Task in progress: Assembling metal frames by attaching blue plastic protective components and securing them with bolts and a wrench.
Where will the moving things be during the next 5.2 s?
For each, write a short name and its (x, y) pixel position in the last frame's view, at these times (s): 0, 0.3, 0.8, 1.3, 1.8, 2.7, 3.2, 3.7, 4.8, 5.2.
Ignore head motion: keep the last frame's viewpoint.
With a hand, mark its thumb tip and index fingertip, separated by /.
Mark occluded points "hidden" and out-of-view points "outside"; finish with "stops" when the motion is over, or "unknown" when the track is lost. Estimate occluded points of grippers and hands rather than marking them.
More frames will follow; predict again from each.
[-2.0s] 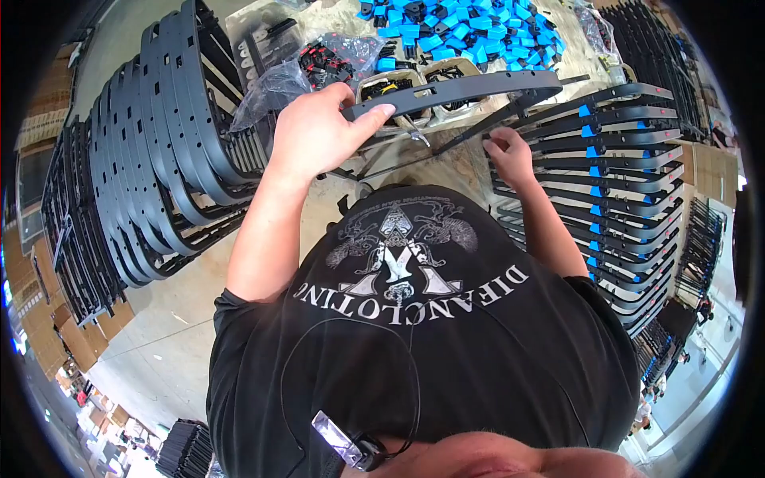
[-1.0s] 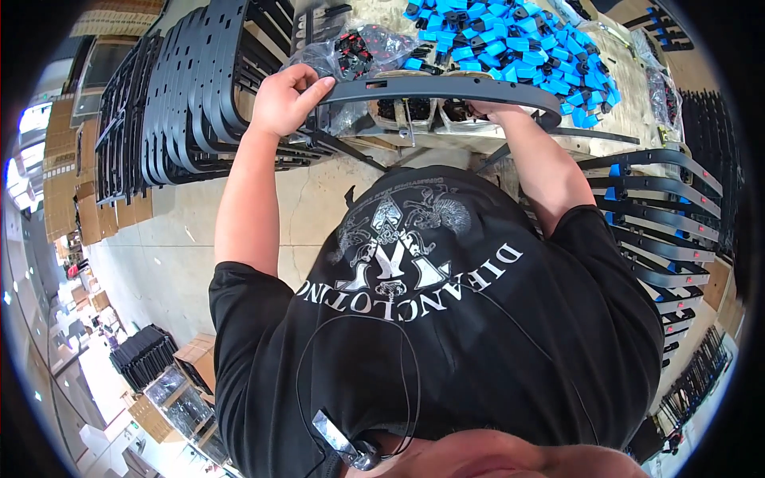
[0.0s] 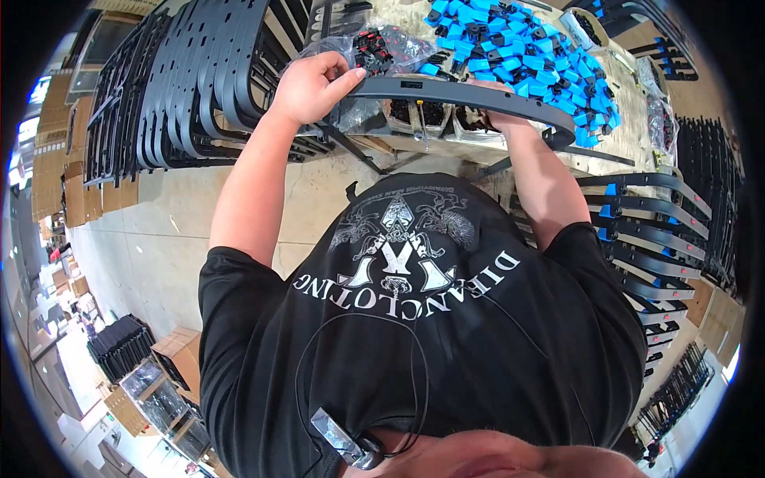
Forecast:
left hand: (360, 76)/(342, 79) (361, 78)/(342, 81) (362, 76)/(343, 78) (361, 77)/(343, 78) (357, 77)/(340, 77) (418, 120)/(421, 114) (419, 117)/(423, 108) (419, 96)/(422, 86) (541, 79)/(538, 72) (543, 90)/(550, 66)
right hand: (472, 83)/(470, 83) (468, 102)/(468, 95) (473, 111)/(473, 97) (471, 100)/(470, 90) (494, 102)/(492, 103) (510, 187)/(504, 189) (502, 215)/(502, 210) (511, 188)/(506, 190) (504, 188)/(497, 189) (519, 227)/(512, 222)

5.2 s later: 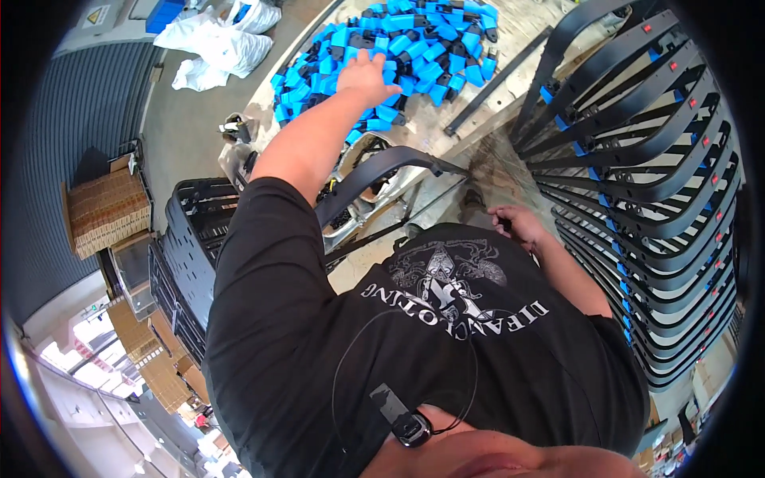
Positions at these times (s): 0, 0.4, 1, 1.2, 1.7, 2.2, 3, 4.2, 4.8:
blue and black plastic cap: hidden hidden (311, 277) (338, 275) (382, 252) (429, 208) (452, 201) (447, 193) (450, 186)
blue and black plastic cap: hidden hidden (332, 295) (354, 297) (386, 281) (410, 261) (445, 231) (437, 220) (441, 212)
black bolt: hidden hidden hidden hidden hidden hidden hidden (458, 180) (445, 161)
left hand: (394, 89)/(377, 62) (373, 83)/(361, 62) (285, 252)/(326, 252) (321, 266)/(352, 268) (371, 258)/(386, 251) (445, 223)/(431, 203) (459, 207)/(454, 186) (454, 193)/(447, 194) (459, 186)/(449, 185)
right hand: (498, 214)/(489, 215) (521, 214)/(512, 214) (494, 209)/(486, 210) (474, 214)/(468, 215) (389, 233)/(397, 248) (434, 197)/(434, 204) (451, 184)/(446, 183) (460, 164)/(457, 164) (448, 156)/(445, 156)

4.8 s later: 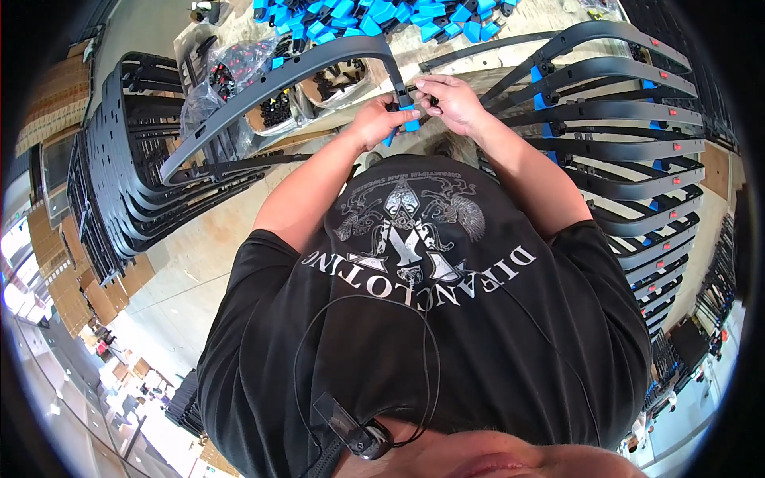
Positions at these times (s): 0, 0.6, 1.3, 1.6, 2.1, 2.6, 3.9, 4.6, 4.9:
blue and black plastic cap: (409, 115) (407, 106) (407, 105) (407, 107) hidden hidden (403, 100) stops
black bolt: (433, 100) (432, 100) (431, 99) (428, 104) (422, 113) hidden hidden hidden hidden
left hand: (419, 116)/(407, 115) (415, 112)/(407, 104) (410, 107)/(407, 111) (412, 108)/(408, 115) (395, 111)/(398, 106) (410, 126)/(413, 113) (388, 85)/(394, 102) (391, 89)/(395, 103) (395, 98)/(392, 102)
right hand: (421, 84)/(416, 84) (423, 84)/(414, 85) (419, 83)/(411, 86) (406, 82)/(408, 90) (440, 68)/(407, 97) (419, 77)/(392, 99) (406, 93)/(415, 91) stops

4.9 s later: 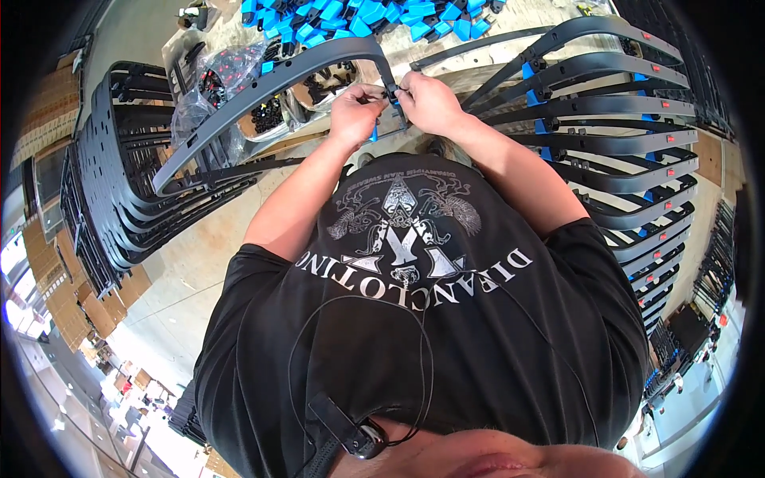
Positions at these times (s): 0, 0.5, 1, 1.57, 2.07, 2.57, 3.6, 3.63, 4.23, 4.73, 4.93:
blue and black plastic cap: (373, 133) (369, 130) hidden hidden (334, 163) (349, 186) (238, 190) stops
black bolt: hidden hidden hidden (370, 134) (352, 138) (333, 142) (216, 183) (217, 183) (220, 184) (220, 181) hidden
small black nut: hidden hidden hidden (376, 136) (368, 158) hidden hidden hidden hidden hidden hidden
left hand: (386, 99)/(383, 103) (383, 91)/(383, 99) (385, 92)/(383, 99) (375, 152)/(369, 128) (333, 125)/(341, 132) (316, 138)/(332, 142) (211, 185)/(217, 186) (211, 185)/(217, 186) (215, 186)/(221, 187) (215, 178)/(220, 188) (214, 173)/(218, 191)
right hand: (399, 95)/(408, 93) (398, 94)/(407, 92) (400, 93)/(409, 90) (378, 95)/(356, 117) (355, 144)/(353, 152) (337, 172)/(336, 181) (231, 199)/(240, 184) (233, 199)/(241, 183) (228, 197)/(235, 176) stops

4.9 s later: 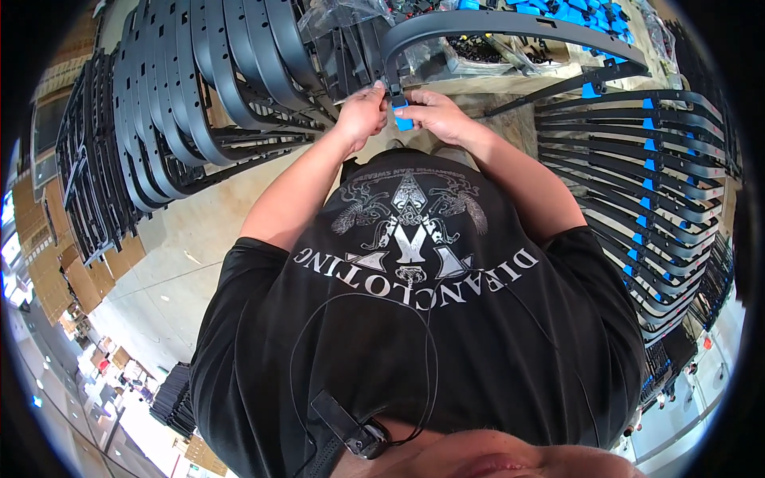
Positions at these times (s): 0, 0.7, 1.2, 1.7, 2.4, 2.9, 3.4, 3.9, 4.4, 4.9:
blue and black plastic cap: (402, 114) hidden hidden (400, 103) stops
silver ratchet wrench: (515, 57) (515, 57) (515, 57) (515, 57) (515, 57) (515, 57) (515, 57) (515, 57) (507, 56) (499, 55)
small black nut: hidden (427, 106) (414, 109) (404, 89) (403, 88) hidden hidden hidden hidden hidden
left hand: (380, 82)/(380, 105) (416, 120)/(413, 103) (407, 111)/(413, 103) (393, 97)/(380, 103) (392, 96)/(378, 104) (393, 95)/(380, 102) (394, 95)/(382, 101) (392, 97)/(382, 97) (395, 98)/(382, 98) (397, 103)/(384, 108)
right hand: (398, 111)/(396, 104) (443, 73)/(411, 91) (422, 107)/(414, 109) (407, 94)/(405, 90) (400, 86)/(406, 104) (403, 82)/(404, 95) (403, 80)/(405, 89) (398, 85)/(399, 99) (440, 50)/(453, 50) (497, 62)/(500, 52)

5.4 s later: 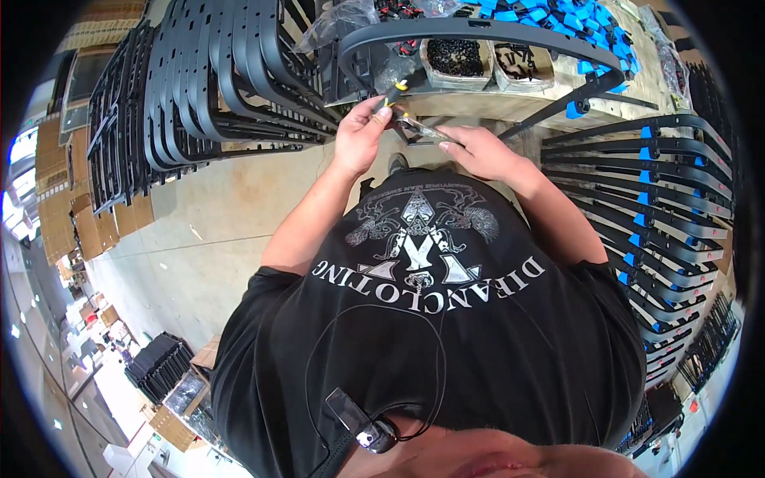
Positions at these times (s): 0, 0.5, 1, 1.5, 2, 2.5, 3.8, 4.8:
silver ratchet wrench: (426, 130) (486, 142) (476, 155) (417, 141) (384, 141) (383, 127) (387, 112) (384, 136)
yellow and black T-handle hex key: (391, 99) (339, 130) (344, 123) (349, 126) (344, 125) (346, 123) (348, 114) (343, 112)
left hand: (388, 111)/(395, 99) (332, 105)/(334, 107) (341, 99)/(344, 101) (347, 98)/(341, 92) (359, 96)/(354, 100) stops
right hand: (445, 148)/(438, 138) (474, 151)/(478, 144) (463, 161)/(476, 155) (409, 132)/(412, 137) (373, 120)/(376, 127) (377, 113)/(375, 121) (392, 122)/(403, 117) (379, 132)/(388, 141)

